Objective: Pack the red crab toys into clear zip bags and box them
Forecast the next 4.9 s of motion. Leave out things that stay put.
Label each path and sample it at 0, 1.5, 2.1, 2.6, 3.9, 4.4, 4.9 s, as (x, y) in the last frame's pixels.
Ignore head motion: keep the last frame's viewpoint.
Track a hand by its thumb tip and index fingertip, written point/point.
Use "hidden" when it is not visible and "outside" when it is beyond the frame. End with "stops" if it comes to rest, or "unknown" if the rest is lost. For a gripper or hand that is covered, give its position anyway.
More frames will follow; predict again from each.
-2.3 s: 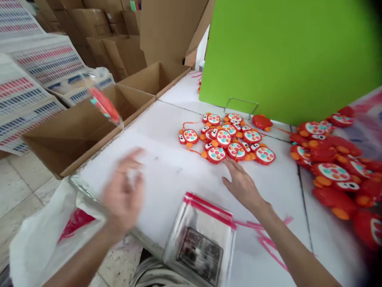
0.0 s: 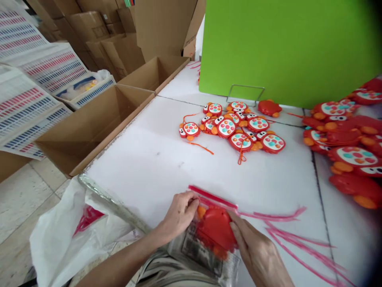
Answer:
red crab toy: (216, 229) (207, 245) (206, 247) (133, 121) hidden hidden hidden
clear zip bag: (209, 238) (211, 241) (209, 246) (127, 115) hidden hidden hidden
red crab toy: (269, 108) (269, 108) (269, 108) (269, 108) (269, 108) (269, 108) (247, 113)
left hand: (199, 200)/(202, 208) (197, 208)/(198, 210) (191, 207)/(192, 212) (125, 148)/(119, 145) unknown

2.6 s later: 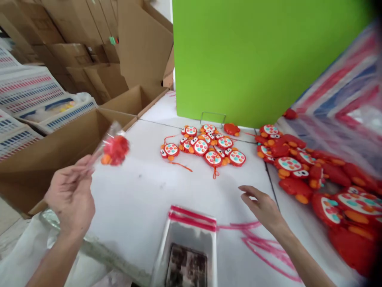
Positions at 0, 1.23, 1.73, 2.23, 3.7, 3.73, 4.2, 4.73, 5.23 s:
red crab toy: (232, 129) (232, 129) (232, 129) (213, 136) (221, 244) (221, 244) (225, 272) (199, 230) (204, 241)
clear zip bag: (188, 249) (188, 249) (188, 249) (188, 249) (188, 249) (188, 249) (192, 259) stops
right hand: (243, 194)/(239, 189) (215, 135)/(214, 134) (198, 134)/(198, 131) (214, 142)/(217, 137) (224, 240)/(221, 223) (225, 240)/(221, 224) (233, 274)/(230, 249) (207, 245)/(211, 222) (220, 256)/(220, 227)

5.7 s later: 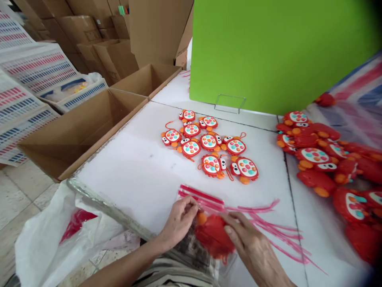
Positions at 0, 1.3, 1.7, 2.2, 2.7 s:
red crab toy: (215, 234) (201, 236) (200, 237) (196, 236) (105, 118)
clear zip bag: (206, 238) (200, 233) (199, 232) (196, 234) (105, 117)
left hand: (199, 206)/(198, 213) (195, 203)/(193, 206) (188, 203)/(190, 205) (178, 210)/(172, 210) (189, 215)/(195, 211)

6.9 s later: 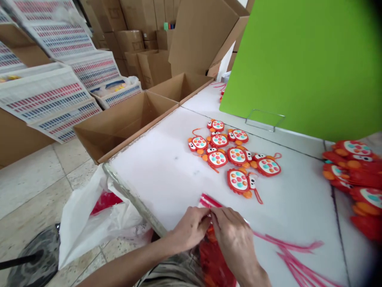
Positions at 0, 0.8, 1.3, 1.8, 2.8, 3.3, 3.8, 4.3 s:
clear zip bag: (207, 251) (220, 252) (217, 251) (216, 254) hidden hidden hidden hidden
red crab toy: (239, 181) (239, 181) (239, 181) (239, 181) (249, 198) (254, 247) (250, 239) (236, 228)
left hand: (211, 219)/(211, 228) (208, 215)/(209, 221) (208, 214)/(208, 218) (204, 219)/(198, 221) (217, 233)/(223, 230) (212, 231)/(222, 220) (222, 229)/(224, 234) (214, 226)/(215, 233)
right hand: (216, 213)/(213, 220) outside (238, 236)/(236, 237) (250, 247)/(244, 254) (258, 193)/(253, 185) (275, 245)/(267, 231) (264, 248)/(248, 228) (246, 238)/(248, 219)

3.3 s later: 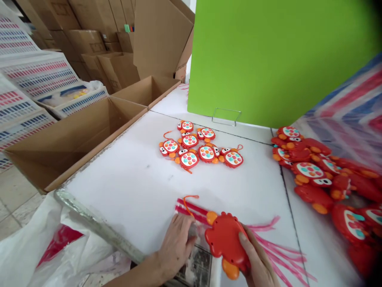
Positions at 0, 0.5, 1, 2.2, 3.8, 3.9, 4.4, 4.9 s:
red crab toy: (227, 241) (221, 236) (210, 227) (194, 262) (201, 263) (201, 264) stops
clear zip bag: (196, 247) (197, 248) (197, 251) (191, 256) (198, 257) (199, 259) (198, 260) (200, 267)
left hand: (189, 237)/(197, 222) (197, 233)/(200, 236) (188, 233)/(190, 240) (192, 222)/(195, 231) (187, 225)/(191, 226) (187, 225)/(190, 226) (189, 223)/(189, 226) (184, 235)/(180, 235)
right hand: (242, 234)/(237, 221) (231, 242)/(219, 225) (218, 235)/(220, 215) (198, 221)/(193, 221) unknown

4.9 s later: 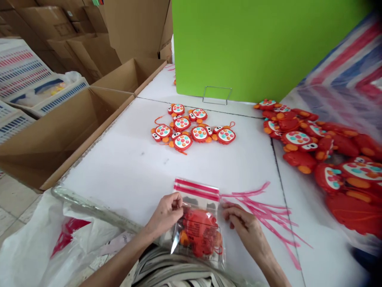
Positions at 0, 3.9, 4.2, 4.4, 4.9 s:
red crab toy: (226, 135) (216, 225) (216, 201) (198, 194) (200, 202)
left hand: (183, 209)/(179, 209) (195, 210)/(200, 200) unknown
right hand: (229, 213)/(224, 214) (225, 224)/(219, 206) (225, 210)/(216, 201) (208, 204)/(208, 186) (216, 208)/(211, 186)

